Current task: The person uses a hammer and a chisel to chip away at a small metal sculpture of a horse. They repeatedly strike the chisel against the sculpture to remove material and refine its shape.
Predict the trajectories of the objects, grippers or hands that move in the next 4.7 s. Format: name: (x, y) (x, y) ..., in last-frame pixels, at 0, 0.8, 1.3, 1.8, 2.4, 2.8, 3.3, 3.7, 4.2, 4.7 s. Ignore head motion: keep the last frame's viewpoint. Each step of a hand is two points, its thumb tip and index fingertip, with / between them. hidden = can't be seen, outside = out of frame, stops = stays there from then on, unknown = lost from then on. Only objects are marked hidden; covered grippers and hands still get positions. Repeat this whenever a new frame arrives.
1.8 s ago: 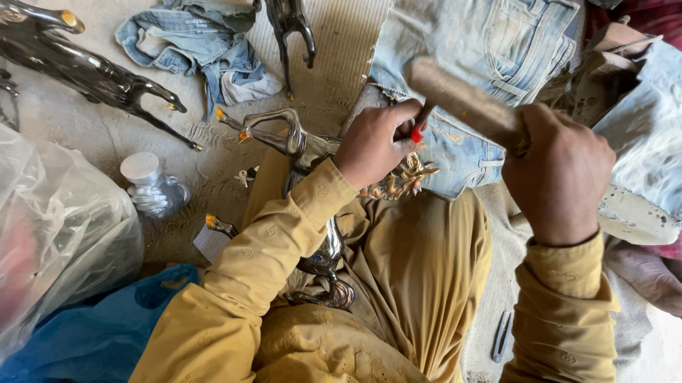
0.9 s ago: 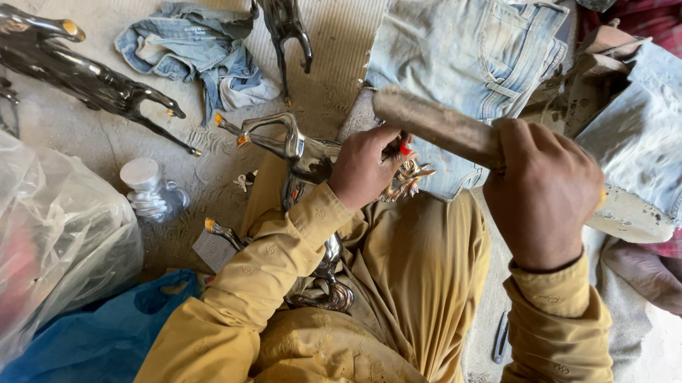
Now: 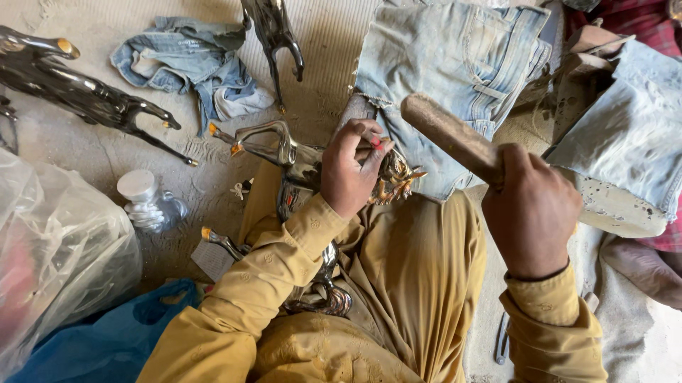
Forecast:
wooden mallet stick with yellow end: (474, 151) (459, 138) (452, 128) (457, 100) (460, 113) (461, 117) (467, 122) (467, 102) (467, 134) (469, 143)
small chisel with red band: (377, 146) (383, 139) (381, 138) (379, 134) (380, 130) (382, 132) (382, 133) (380, 131) (384, 135) (384, 139)
left hand: (387, 144)/(375, 138) (396, 143)/(381, 139) (394, 141)/(380, 136) (393, 142)/(385, 116) (396, 137)/(383, 111) (397, 141)/(388, 112) (395, 138)/(387, 116) (394, 140)/(388, 113) (395, 142)/(388, 119) (398, 144)/(387, 135)
right hand: (505, 157)/(505, 167) (498, 131)/(500, 140) (485, 123)/(492, 144) (492, 99)/(492, 118) (488, 98)/(495, 123) (499, 114)/(497, 127) (492, 111)/(504, 140) (507, 99)/(506, 114) (494, 133)/(505, 144) (496, 134)/(500, 135)

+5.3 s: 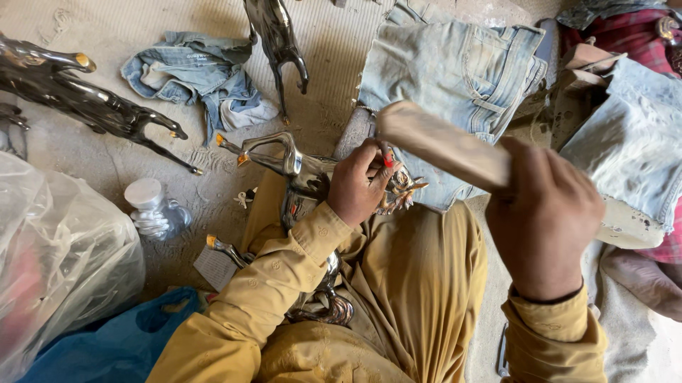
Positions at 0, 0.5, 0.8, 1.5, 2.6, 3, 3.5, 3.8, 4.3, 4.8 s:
wooden mallet stick with yellow end: (472, 162) (474, 165) (453, 176) (458, 199) (493, 186) (517, 186) (546, 181) (506, 177) (501, 179) (527, 188)
small chisel with red band: (387, 161) (386, 162) hidden hidden (407, 157) (410, 151) (411, 150) (411, 151) stops
shiny metal horse sculpture: (307, 188) (307, 191) (308, 190) (309, 189) (317, 180) (310, 173) stops
left hand: (400, 163)/(390, 151) (398, 167)/(385, 159) (396, 171)/(385, 159) (393, 179)/(388, 158) (412, 163)/(426, 137) (415, 163)/(423, 133) (417, 162)/(420, 138) (417, 162)/(421, 138) (417, 163)/(422, 137) (410, 164)/(427, 135)
right hand: (517, 168)/(504, 155) (513, 170)/(503, 158) (485, 177)/(488, 168) (485, 185)/(482, 182) (512, 192)/(513, 195) (507, 189)/(514, 198) (507, 188)/(518, 188) (503, 193)/(512, 198) (509, 194)/(516, 192) (497, 197)/(517, 207)

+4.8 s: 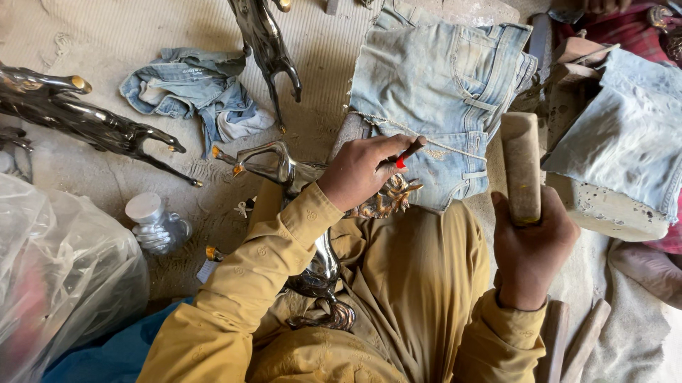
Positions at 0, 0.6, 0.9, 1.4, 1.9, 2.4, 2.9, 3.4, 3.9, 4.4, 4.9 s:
wooden mallet stick with yellow end: (523, 186) (508, 175) (549, 170) (525, 174) (545, 191) (471, 192) (455, 193) (453, 201) (432, 250) (413, 245) (525, 376)
small chisel with red band: (402, 159) (402, 154) (401, 156) (397, 158) (393, 159) (389, 160) (388, 166) (389, 175) (263, 205) (257, 214) (247, 289)
shiny metal horse sculpture: (304, 181) (303, 180) (303, 181) (301, 184) (300, 186) (303, 188) (302, 190) (300, 197) (307, 225) (303, 233) (329, 299)
left hand: (405, 167)/(419, 138) (407, 165)/(413, 141) (403, 165)/(407, 145) (399, 166)/(403, 138) (394, 166)/(397, 143) (392, 167)/(391, 147) (392, 172)/(385, 162) (393, 180)/(389, 165) (274, 204)/(276, 211) (287, 211)/(276, 214) (295, 320)/(291, 263)
right hand: (493, 197)/(514, 206) (509, 185)/(517, 183) (508, 180)/(515, 178) (509, 178)/(517, 192) (518, 195)/(522, 202) (511, 197)/(505, 199) (486, 206)/(492, 205) (496, 212)/(495, 200) (400, 261)/(400, 248) (394, 245)/(389, 234) (463, 353)/(466, 341)

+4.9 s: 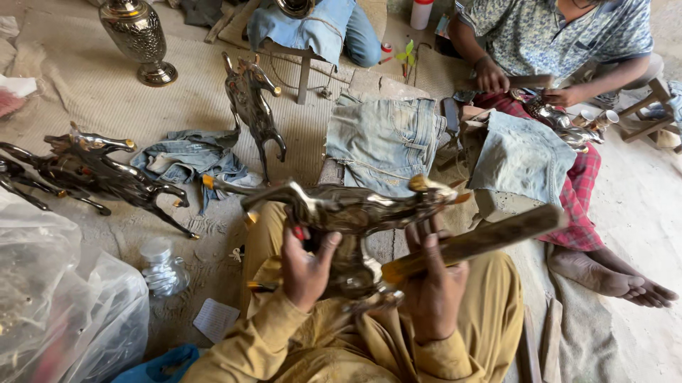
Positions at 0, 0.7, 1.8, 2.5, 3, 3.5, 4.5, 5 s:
wooden mallet stick with yellow end: (469, 244) (467, 210) (448, 189) (466, 207) (467, 193) (502, 129) (515, 111) (502, 119)
small chisel with red band: (298, 231) hidden (335, 269) (394, 151) (434, 124) (442, 130) stops
shiny metal horse sculpture: (352, 229) (375, 231) (384, 220) (386, 217) (397, 174) (397, 182) stops
left hand: (334, 238)/(322, 218) (378, 249)/(371, 258) (337, 274)/(330, 283) (403, 156)/(400, 151) (440, 140)/(442, 116) (442, 144)/(448, 119) (440, 147)/(441, 132) (440, 143)/(447, 119)
right hand: (434, 241)/(436, 239) (429, 211)/(438, 208) (415, 200)/(418, 200) (437, 212)/(443, 209) (456, 220)/(465, 209) (513, 152)/(514, 143) (532, 132)/(532, 129) (523, 138)/(525, 132)

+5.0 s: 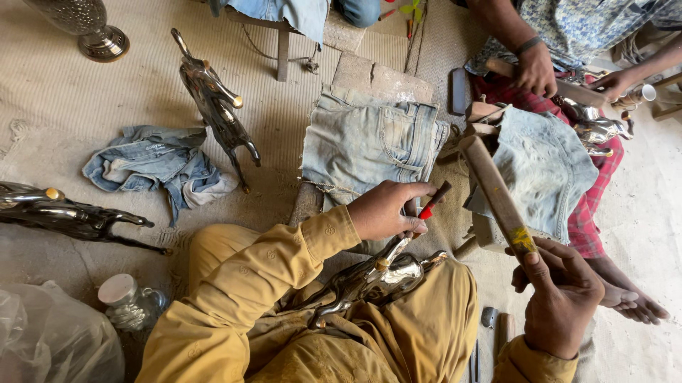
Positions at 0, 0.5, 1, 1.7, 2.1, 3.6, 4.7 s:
wooden mallet stick with yellow end: (507, 213) (515, 207) (485, 212) (502, 210) (481, 220) (467, 226) (512, 201)
small chisel with red band: (428, 210) (430, 212) (428, 213) (425, 218) (425, 222) (414, 229) (426, 214)
shiny metal horse sculpture: (368, 279) (366, 277) (365, 276) (369, 277) (369, 279) (371, 278) (383, 279)
left hand: (424, 232)/(438, 194) (424, 234)/(437, 200) (424, 234)/(434, 202) (422, 240)/(432, 215) (419, 242)/(430, 217) (413, 252)/(424, 222) (427, 236)/(428, 202)
right hand: (530, 252)/(535, 237) (531, 247)/(533, 237) (517, 245)/(519, 238) (521, 255)/(524, 247) (517, 257)/(519, 252) (503, 264)/(511, 257) (543, 252)/(552, 252)

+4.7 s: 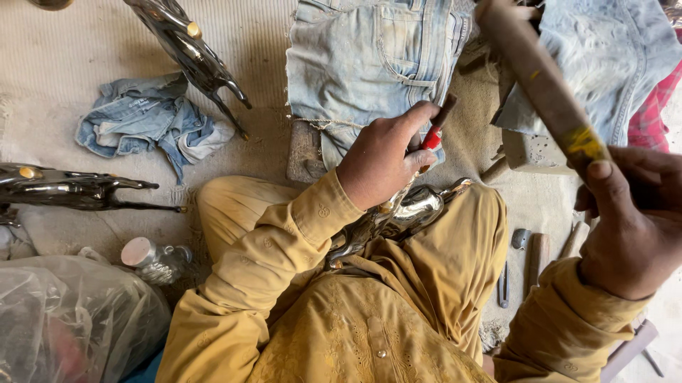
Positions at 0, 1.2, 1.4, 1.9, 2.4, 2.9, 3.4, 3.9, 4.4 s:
wooden mallet stick with yellow end: (552, 101) (522, 128) (523, 127) (552, 109) (513, 138) (519, 131) (544, 115) (570, 96) (500, 140)
small chisel with red band: (434, 134) (435, 144) (432, 144) (433, 144) (432, 148) (428, 150) (426, 152) stops
left hand: (437, 162)/(436, 118) (439, 164)/(444, 127) (437, 165)/(438, 125) (437, 165)/(440, 127) (434, 166)/(439, 132) (432, 167)/(438, 127) (427, 170)/(436, 131) (425, 172)/(429, 134) (425, 172)/(427, 131)
right hand: (592, 166)/(606, 165) (580, 165)/(586, 168) (580, 169)/(592, 167) (585, 173)/(598, 173) (571, 173)/(588, 171) (574, 173)/(585, 181) (578, 171)/(589, 177) (598, 169)/(604, 178) (559, 183)/(575, 181)

